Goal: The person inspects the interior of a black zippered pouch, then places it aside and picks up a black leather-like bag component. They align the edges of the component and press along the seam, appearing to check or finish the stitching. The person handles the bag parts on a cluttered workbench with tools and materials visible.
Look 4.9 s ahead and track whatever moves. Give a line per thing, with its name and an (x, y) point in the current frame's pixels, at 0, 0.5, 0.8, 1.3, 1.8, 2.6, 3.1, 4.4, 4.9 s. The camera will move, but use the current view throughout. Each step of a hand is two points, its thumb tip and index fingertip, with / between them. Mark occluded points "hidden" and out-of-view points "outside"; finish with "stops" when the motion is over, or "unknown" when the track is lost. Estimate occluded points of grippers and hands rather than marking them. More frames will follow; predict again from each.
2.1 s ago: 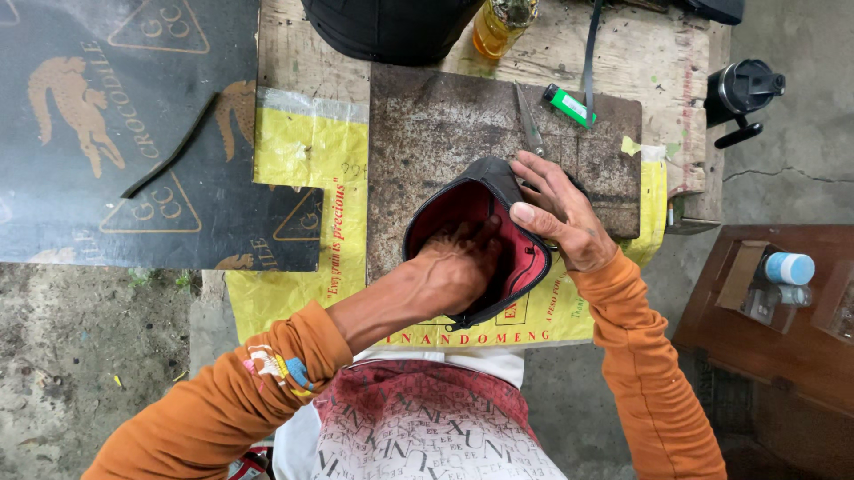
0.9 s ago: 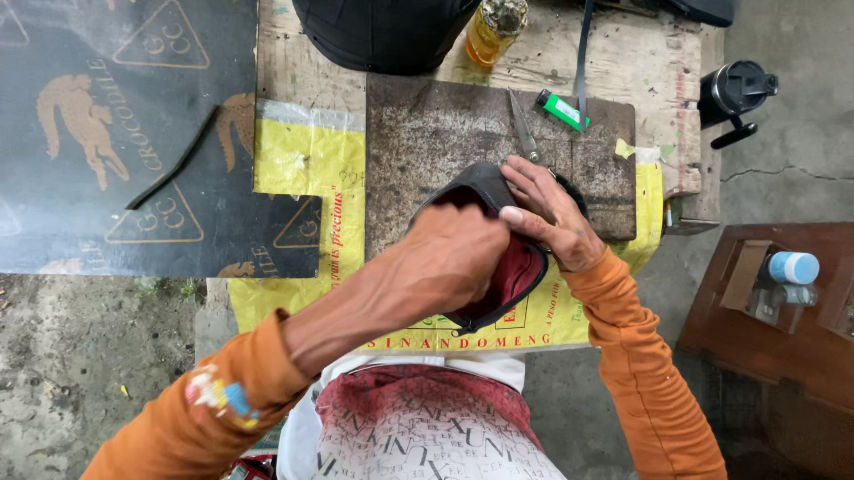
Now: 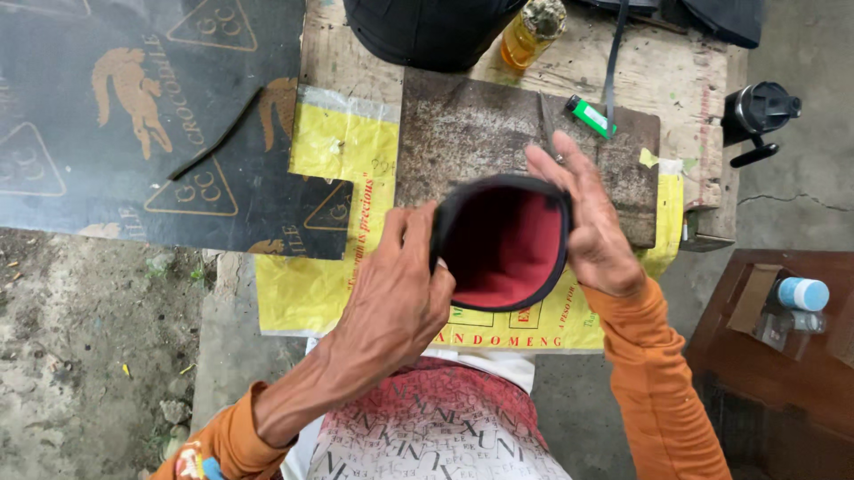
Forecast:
black zippered pouch with red lining: (502, 243) (481, 250) (504, 241) (504, 232) (506, 233) (504, 231) stops
left hand: (433, 271)/(427, 206) (466, 315)/(417, 257) (487, 302)/(434, 242) (504, 306)/(507, 287) (504, 308)/(512, 278) (498, 299)/(509, 249) (495, 288)/(509, 262) (493, 274)/(508, 243) (499, 268)/(508, 243)
right hand: (589, 232)/(567, 138) (514, 212)/(488, 162) (543, 213)/(508, 153) (543, 215)/(516, 152) (542, 213)/(518, 149) (545, 210)/(518, 151) (551, 196)/(518, 146) stops

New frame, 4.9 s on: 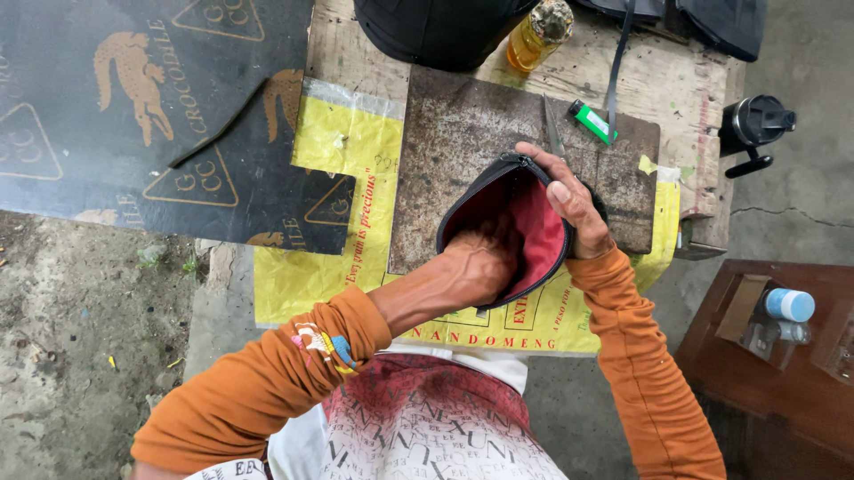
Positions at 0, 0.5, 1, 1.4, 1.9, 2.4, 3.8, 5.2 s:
black zippered pouch with red lining: (504, 227) (504, 234) (512, 235) (513, 237) (513, 238) (513, 246) (509, 262) (509, 254)
left hand: (498, 269)/(508, 244) (501, 271)/(509, 252) (502, 270)/(516, 243) (489, 283)/(498, 276) (497, 281)/(498, 283) (502, 275)/(499, 278) (478, 373)/(504, 331) (527, 222)/(534, 217)
right hand: (556, 191)/(527, 151) (551, 208)/(523, 165) (561, 214)/(527, 168) (565, 217)/(530, 172) (561, 220)/(528, 173) (555, 227)/(529, 176) (555, 253)/(543, 202) (555, 230)/(540, 191)

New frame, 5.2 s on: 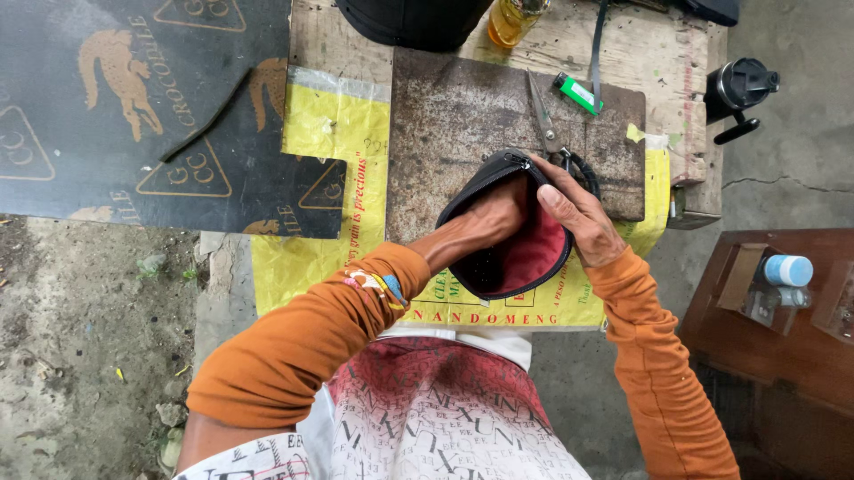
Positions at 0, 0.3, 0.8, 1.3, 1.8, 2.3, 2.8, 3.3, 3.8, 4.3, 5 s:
left hand: (521, 197)/(528, 191) (518, 202)/(525, 193) (489, 281)/(489, 279) (504, 284)/(507, 278) (499, 276)/(505, 262) (488, 288)/(501, 268) (503, 273)/(506, 246) (491, 277)/(503, 240) (495, 275)/(501, 241) (482, 301)/(485, 296) (493, 265)/(507, 240)

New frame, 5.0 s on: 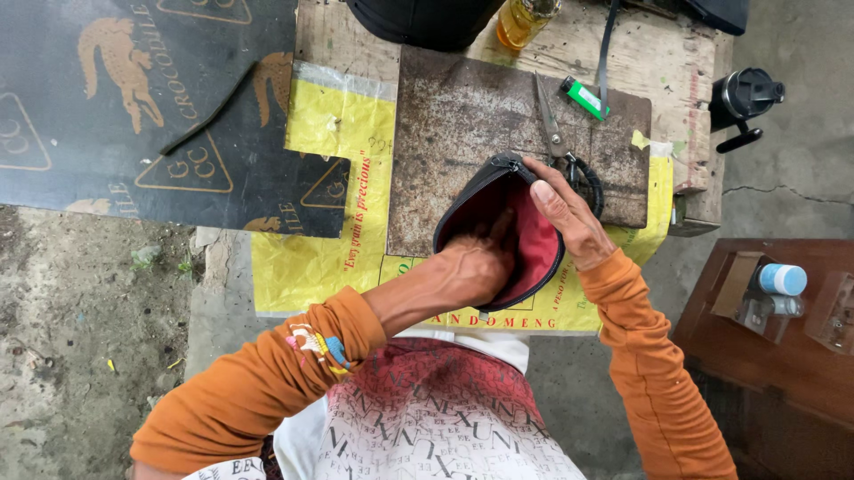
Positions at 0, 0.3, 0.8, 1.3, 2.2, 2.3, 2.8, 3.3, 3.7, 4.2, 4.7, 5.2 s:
black zippered pouch with red lining: (499, 227) (501, 227) (501, 227) (501, 227) (500, 228) (501, 228) (501, 227) (501, 229) (500, 227) (512, 228) (497, 231) (527, 206)
left hand: (495, 269)/(509, 244) (503, 247)/(508, 226) (498, 256)/(509, 224) (496, 261)/(506, 231) (492, 261)/(500, 246) (497, 258)/(506, 248) (498, 247)/(509, 218) (502, 236)/(513, 211) (504, 253)/(511, 233) (505, 241)/(503, 225) (445, 239)/(454, 224) (455, 177)/(463, 166)
right hand: (542, 192)/(527, 165) (543, 190)/(526, 163) (544, 186)/(524, 163) (544, 184)/(524, 161) (546, 187)/(526, 162) (545, 187)/(526, 163) (545, 188)/(526, 163) (546, 188)/(524, 162) (545, 189)/(526, 162) (548, 190)/(527, 162) (542, 191)/(523, 165) (621, 164)/(584, 110)

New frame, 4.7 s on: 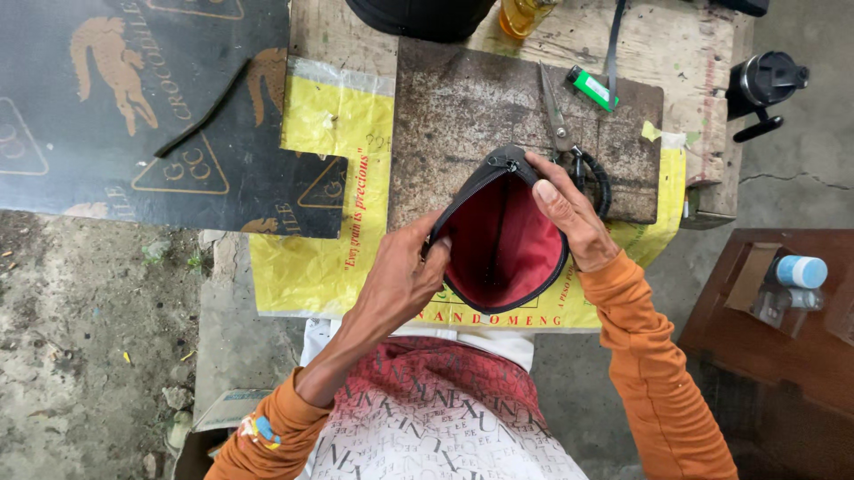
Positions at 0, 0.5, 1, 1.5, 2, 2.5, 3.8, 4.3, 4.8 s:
black zippered pouch with red lining: (500, 231) (530, 207) (473, 134) (460, 103) (493, 121) (485, 139) (501, 133) (513, 119) (443, 137)
left hand: (446, 240)/(455, 224) (453, 178)/(461, 166) (545, 76)/(546, 73) (486, 104)/(512, 78) (472, 141)/(477, 136) (497, 138)/(500, 135) (509, 128)/(513, 119) (481, 218)/(428, 129) (461, 212)/(392, 152)
right hand: (547, 188)/(528, 160) (629, 162)/(590, 104) (514, 184)/(528, 128) (482, 188)/(534, 63) (506, 198)/(529, 139) (513, 194)/(540, 134) (512, 193)/(551, 131) (516, 196)/(554, 140) (474, 217)/(510, 148)

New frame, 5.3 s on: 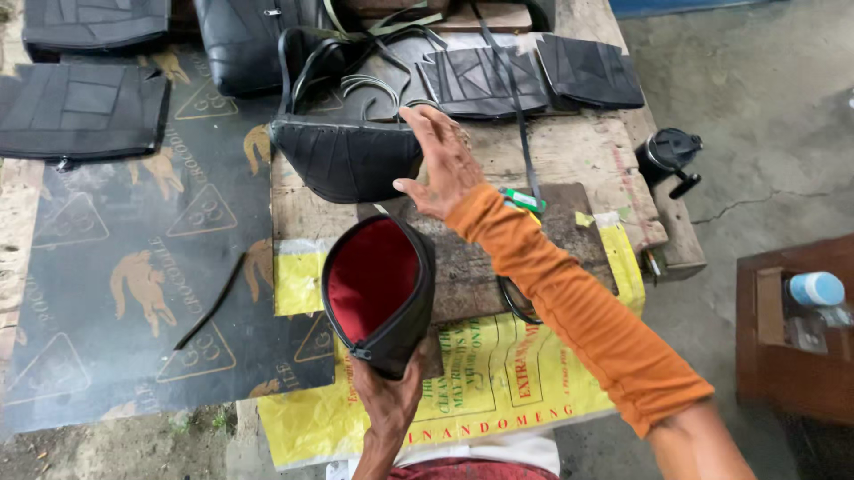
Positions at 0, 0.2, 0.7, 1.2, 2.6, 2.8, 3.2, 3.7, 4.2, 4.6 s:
black zippered pouch with red lining: (380, 293) (389, 293) (444, 313) (438, 307) (453, 251) (439, 252) (507, 274) (454, 291) (442, 305) (451, 323)
black patchwork leather bag with strap: (347, 157) (347, 157) (351, 114) (342, 137) stops
left hand: (415, 347)/(375, 325) (422, 349)/(374, 322) (438, 361)/(386, 328) (449, 370)/(374, 339) (422, 300)/(454, 283) (414, 308)/(423, 286) (460, 375)/(434, 331) (484, 290)/(483, 280) (473, 287)/(480, 266) (440, 348)/(460, 315)
right hand: (399, 184)/(409, 110) (388, 177)/(387, 105) (397, 137)/(421, 105) (395, 147)/(404, 102) (451, 308)/(502, 212) (474, 307)/(496, 219) (545, 271)/(502, 234) (529, 281)/(503, 270) (511, 289)/(488, 283) (505, 297)/(470, 288)

